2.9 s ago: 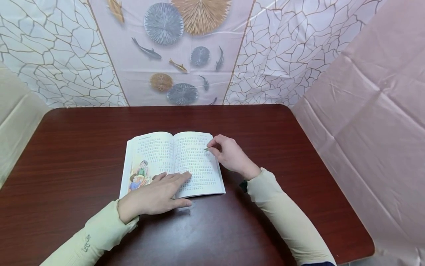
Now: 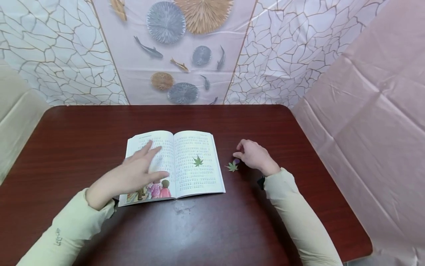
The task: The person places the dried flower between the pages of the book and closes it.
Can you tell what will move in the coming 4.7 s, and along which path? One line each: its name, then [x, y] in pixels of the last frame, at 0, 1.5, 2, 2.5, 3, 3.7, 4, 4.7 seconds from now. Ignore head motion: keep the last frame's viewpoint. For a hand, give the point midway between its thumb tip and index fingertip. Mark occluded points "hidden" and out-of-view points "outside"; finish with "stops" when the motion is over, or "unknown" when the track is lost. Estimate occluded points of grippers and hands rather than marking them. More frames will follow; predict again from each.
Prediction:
green dried leaf: [232, 167] [232, 165] [233, 165] [232, 164] [233, 157] [221, 148] [207, 154] [198, 159]
left hand: [170, 161] [160, 164] [161, 162] [181, 161] [199, 174] [199, 189] [198, 190] unknown
right hand: [239, 152] [240, 168] [240, 168] [239, 167] [240, 160] [229, 152] [215, 156] [206, 162]

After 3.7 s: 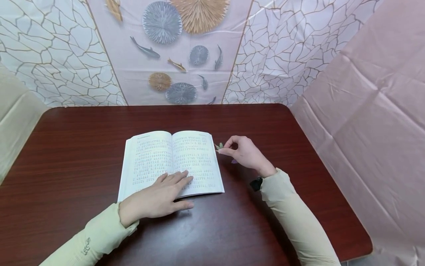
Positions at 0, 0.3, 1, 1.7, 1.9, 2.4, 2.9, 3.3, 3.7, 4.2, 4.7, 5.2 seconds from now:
green dried leaf: [219, 148] [205, 154] [196, 160] stops
right hand: [227, 152] [213, 156] [204, 162] [205, 162] [207, 158] [232, 151] [240, 161] [239, 161] [239, 161] [236, 156] [235, 156] [234, 152]

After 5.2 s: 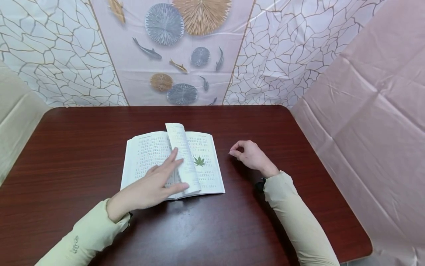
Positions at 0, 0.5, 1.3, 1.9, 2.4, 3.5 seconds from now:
paperback book: [174, 165] [174, 165] [173, 165] [173, 165] [173, 165] [196, 164]
purple dried flower petal: hidden [226, 143] [200, 162] [200, 161] [205, 163] [205, 163]
left hand: [189, 170] [205, 182] [197, 191] [142, 158] [142, 157] [192, 143]
right hand: [234, 153] [232, 143] [206, 157] [207, 158] [214, 150] [223, 150]

